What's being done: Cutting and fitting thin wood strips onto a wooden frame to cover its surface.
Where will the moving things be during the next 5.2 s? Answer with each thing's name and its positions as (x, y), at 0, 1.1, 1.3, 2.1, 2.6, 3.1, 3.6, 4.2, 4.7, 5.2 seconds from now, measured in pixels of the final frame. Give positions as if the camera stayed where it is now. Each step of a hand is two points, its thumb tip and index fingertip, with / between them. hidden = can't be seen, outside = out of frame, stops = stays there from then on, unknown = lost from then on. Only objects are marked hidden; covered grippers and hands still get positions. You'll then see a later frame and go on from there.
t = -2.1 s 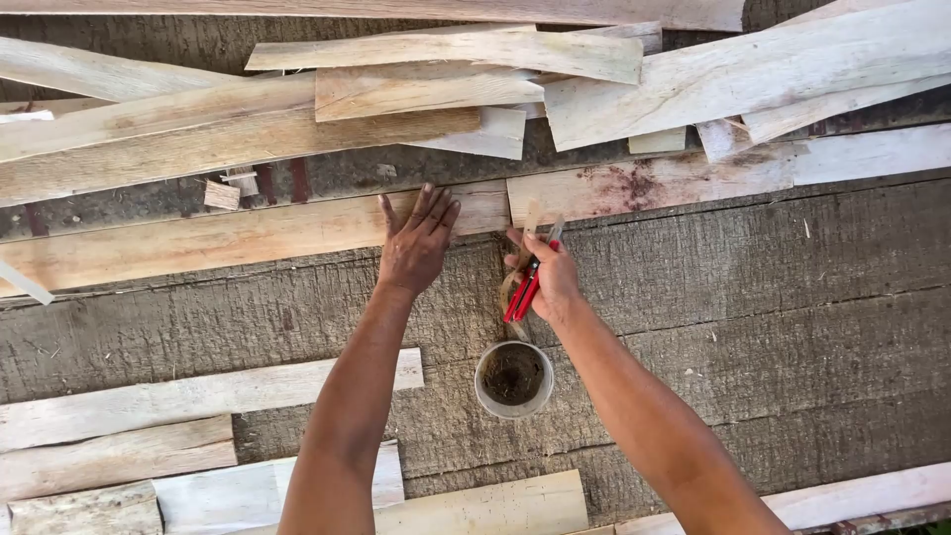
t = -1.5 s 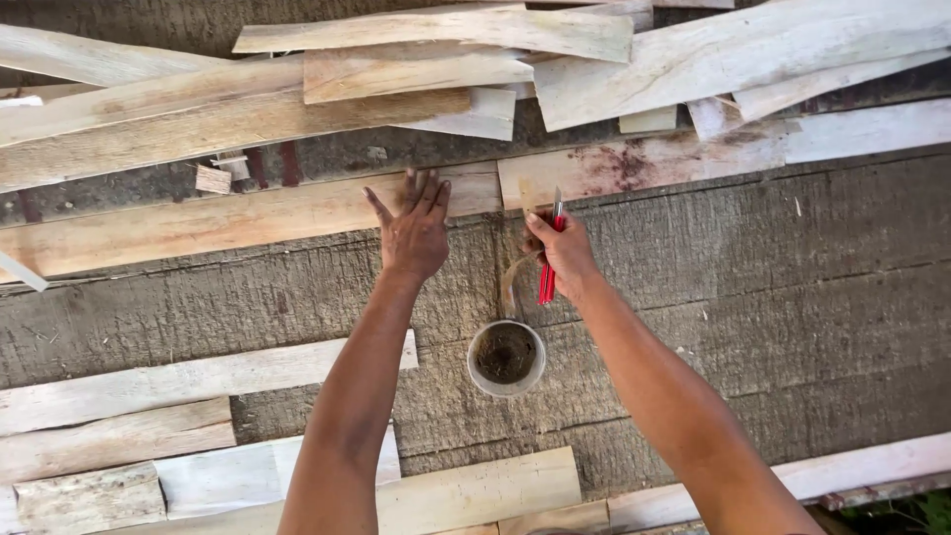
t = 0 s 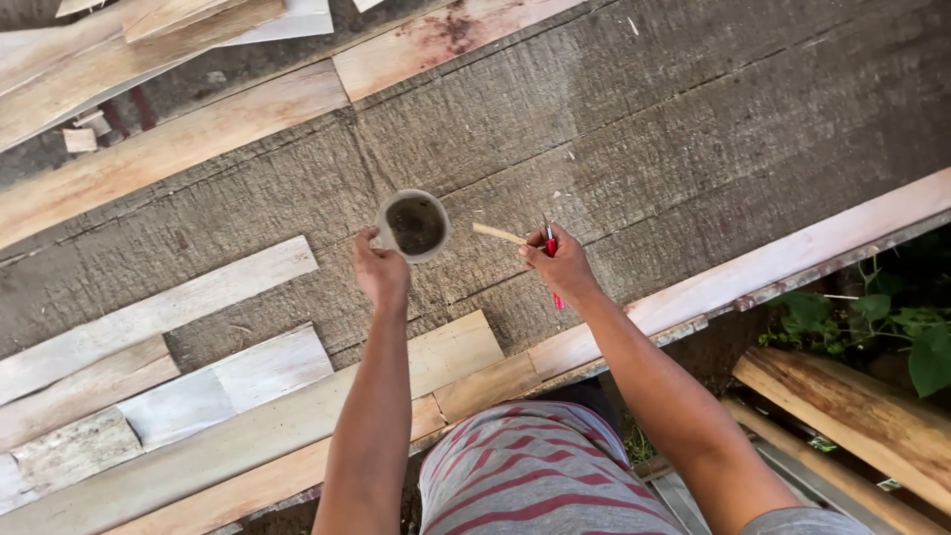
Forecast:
clear plastic cup with dark contents: (413, 226) (544, 242) stops
red utility knife: (553, 260) (597, 230) (594, 225) (583, 230) (660, 175) (565, 184) (425, 95) (397, 80) stops
strip of brown paper tape: (513, 238) (581, 235) (580, 229) (614, 203) (634, 176) (520, 161) (384, 93) (360, 77) stops
left hand: (387, 257)/(382, 235) (538, 232)/(530, 199) (554, 234)/(546, 200) (559, 233)/(550, 202) (567, 237)/(551, 190) (484, 163)/(480, 164) (348, 96)/(348, 94) (333, 96)/(317, 73) (361, 112)/(326, 74) (376, 118)/(332, 68)
right hand: (521, 250)/(530, 244) (577, 236)/(582, 231) (578, 229)/(582, 224) (567, 234)/(576, 228) (630, 177)/(639, 167) (533, 159)/(538, 150) (395, 97)/(395, 92) (367, 82)/(373, 85) stops

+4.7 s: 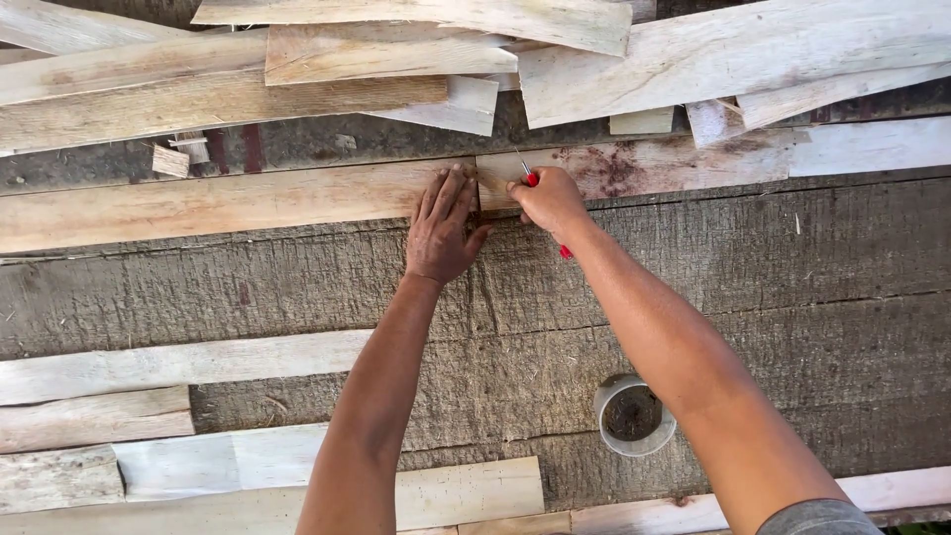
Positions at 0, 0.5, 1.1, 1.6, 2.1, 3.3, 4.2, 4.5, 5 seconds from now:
red utility knife: (541, 199) (540, 199) (537, 201) (538, 191) (535, 176) (509, 238) (521, 222) (532, 198) (571, 193)
strip of brown paper tape: (508, 190) (507, 192) (507, 195) (549, 204) (553, 215) (559, 221) (571, 223) (576, 225) (573, 246)
left hand: (492, 226)/(473, 179) (505, 236)/(479, 173) (509, 237)/(484, 170) (518, 260)/(500, 182) (521, 268)/(510, 188) (492, 237)/(481, 174) (490, 245)/(481, 173) (496, 249)/(483, 172) (497, 247)/(505, 187)
right hand: (509, 193)/(514, 195) (505, 193)/(512, 195) (504, 197)/(512, 201) (516, 206)/(526, 211) (514, 187)/(532, 175) (486, 212)/(487, 227) (501, 224)/(514, 221) (528, 208)/(537, 202) (557, 199)/(565, 191)

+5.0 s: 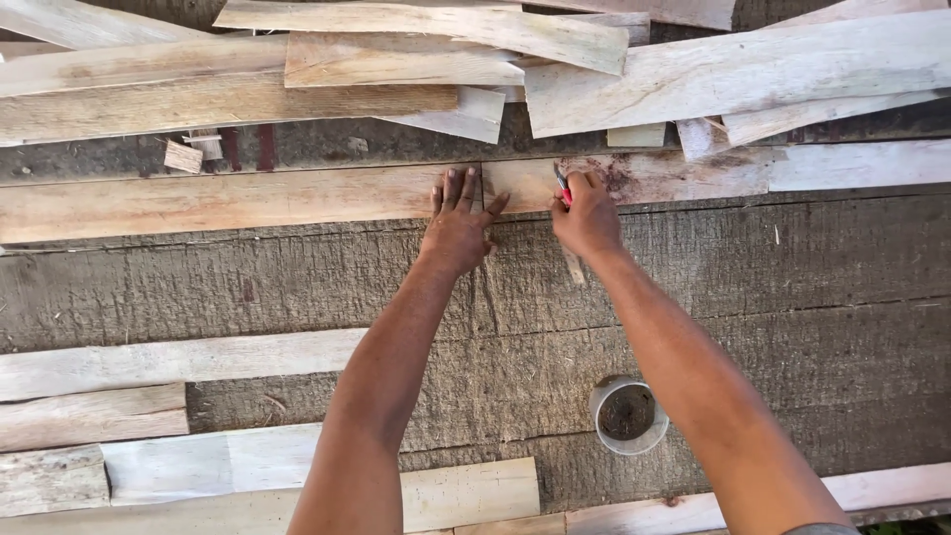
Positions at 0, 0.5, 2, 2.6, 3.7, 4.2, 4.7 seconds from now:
red utility knife: (568, 199) (552, 207) (555, 204) (599, 290) (692, 463) (690, 432) (683, 415)
strip of brown paper tape: (569, 250) (523, 221) (530, 221) (578, 295) (649, 441) (667, 435) (664, 429)
left hand: (497, 248)/(507, 191) (512, 243)/(488, 178) (501, 235)/(476, 183) (518, 259)/(528, 266) (616, 417)/(610, 407) (669, 482)/(662, 436) (693, 488)/(666, 428)
right hand: (555, 205)/(562, 197) (522, 201)/(530, 197) (522, 201)/(528, 197) (563, 289)/(573, 281) (662, 459)/(666, 447) (659, 440)/(665, 426) (660, 430)/(666, 420)

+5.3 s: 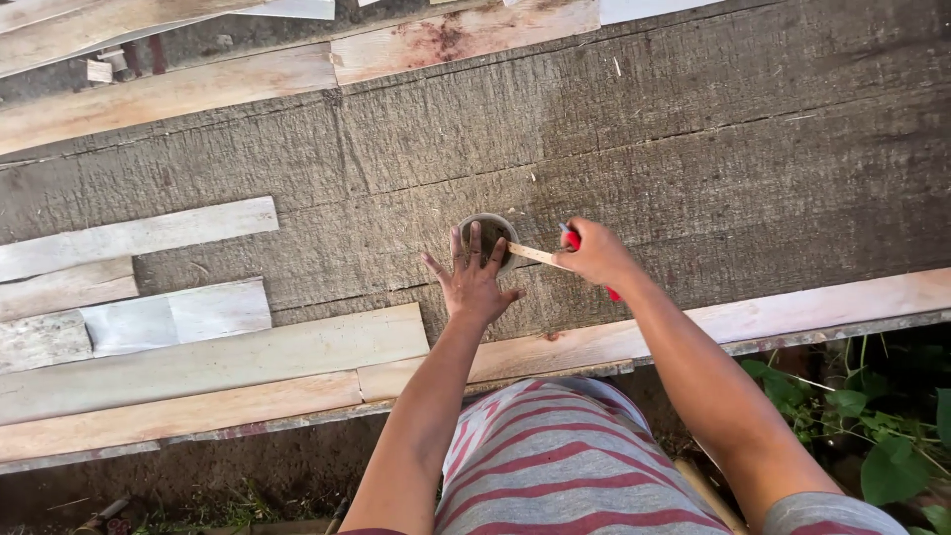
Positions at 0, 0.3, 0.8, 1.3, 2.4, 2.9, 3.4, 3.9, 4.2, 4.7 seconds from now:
red utility knife: (580, 250) (588, 230) (458, 127) (368, 23) (384, 16) (385, 16) (379, 12) (373, 45) (364, 52) (377, 67)
strip of brown paper tape: (544, 257) (542, 235) (429, 156) (347, 50) (349, 43) (345, 36) (348, 29) (363, 1) stops
left hand: (526, 290)/(502, 240) (508, 252)/(478, 207) (392, 165)/(392, 167) (316, 68)/(314, 75) (325, 70)/(312, 70) (314, 54)/(313, 37) (370, 81)/(331, 33) (370, 82)/(330, 33) stops
right hand: (554, 267)/(564, 256) (554, 241)/(557, 227) (440, 152)/(448, 141) (357, 41)/(371, 33) (359, 29)/(362, 19) (361, 31)/(363, 18) (355, 28)/(359, 15) (345, 44)/(363, 30) (360, 57)/(368, 57) (377, 82)/(384, 75)

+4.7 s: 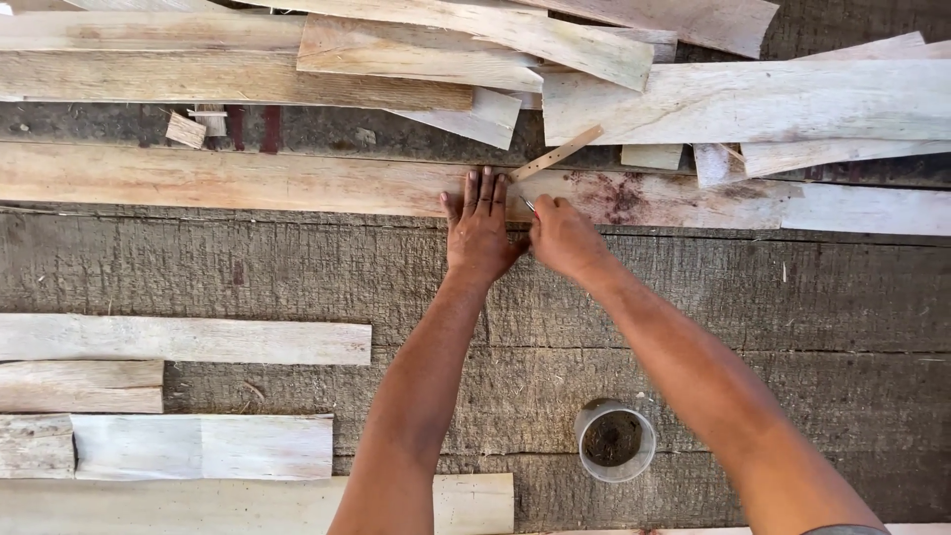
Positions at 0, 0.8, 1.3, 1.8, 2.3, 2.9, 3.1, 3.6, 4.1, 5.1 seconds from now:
clear plastic cup with dark contents: (615, 440) (615, 440) (615, 440) (615, 440) (615, 440) (615, 440) (615, 440) (615, 440) (610, 435) (592, 484)
red utility knife: (535, 213) (584, 197) (525, 178) (518, 179) (532, 177) (532, 179) (532, 177) (617, 270) (679, 449) (662, 489)
strip of brown paper tape: (554, 155) (556, 173) (505, 182) (492, 186) (510, 189) (513, 193) (511, 193) (607, 249) (674, 429) (658, 474)
left hand: (529, 243)/(502, 176) (522, 224)/(483, 163) (498, 243)/(483, 187) (503, 248)/(480, 188) (508, 249)/(484, 182) (508, 250)/(488, 181) (509, 248)/(485, 182) (508, 264)/(497, 219) (567, 430)/(564, 408) (566, 512)/(557, 502)
right hand: (531, 229)/(540, 222) (558, 190)/(569, 183) (491, 192)/(522, 180) (491, 190)/(521, 181) (509, 185)/(532, 178) (504, 187)/(532, 186) (496, 186)/(529, 182) (586, 265)/(594, 260) (663, 448)/(677, 447) (646, 495)/(656, 492)

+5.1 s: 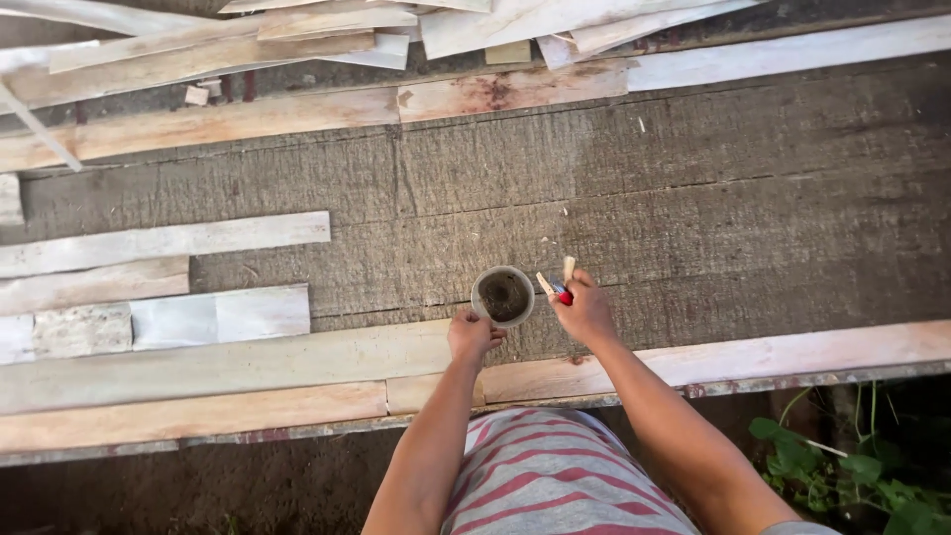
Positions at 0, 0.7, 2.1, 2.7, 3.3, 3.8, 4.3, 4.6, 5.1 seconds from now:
clear plastic cup with dark contents: (502, 296) (478, 307) (380, 295) (363, 292) stops
red utility knife: (563, 296) (530, 314) (400, 345) (422, 348) (426, 341) (424, 355) (399, 360) (394, 354) (406, 342)
strip of brown paper tape: (557, 284) (520, 304) (388, 305) (407, 323) (401, 322) (410, 319) (388, 321) (384, 315) (390, 309)
left hand: (486, 323)/(481, 322) (468, 337)/(463, 335) (360, 332)/(359, 319) (370, 314)/(372, 304) (385, 303)/(389, 299) (320, 312)/(319, 289) (358, 306)/(353, 294) (342, 310)/(337, 290) (368, 334)/(377, 295)
right hand: (549, 300)/(561, 302) (514, 321)/(523, 315) (384, 313)/(393, 313) (404, 320)/(408, 317) (399, 329)/(405, 324) (413, 325)/(415, 327) (389, 328)/(393, 330) (386, 321)/(391, 324) (386, 316)/(400, 325)

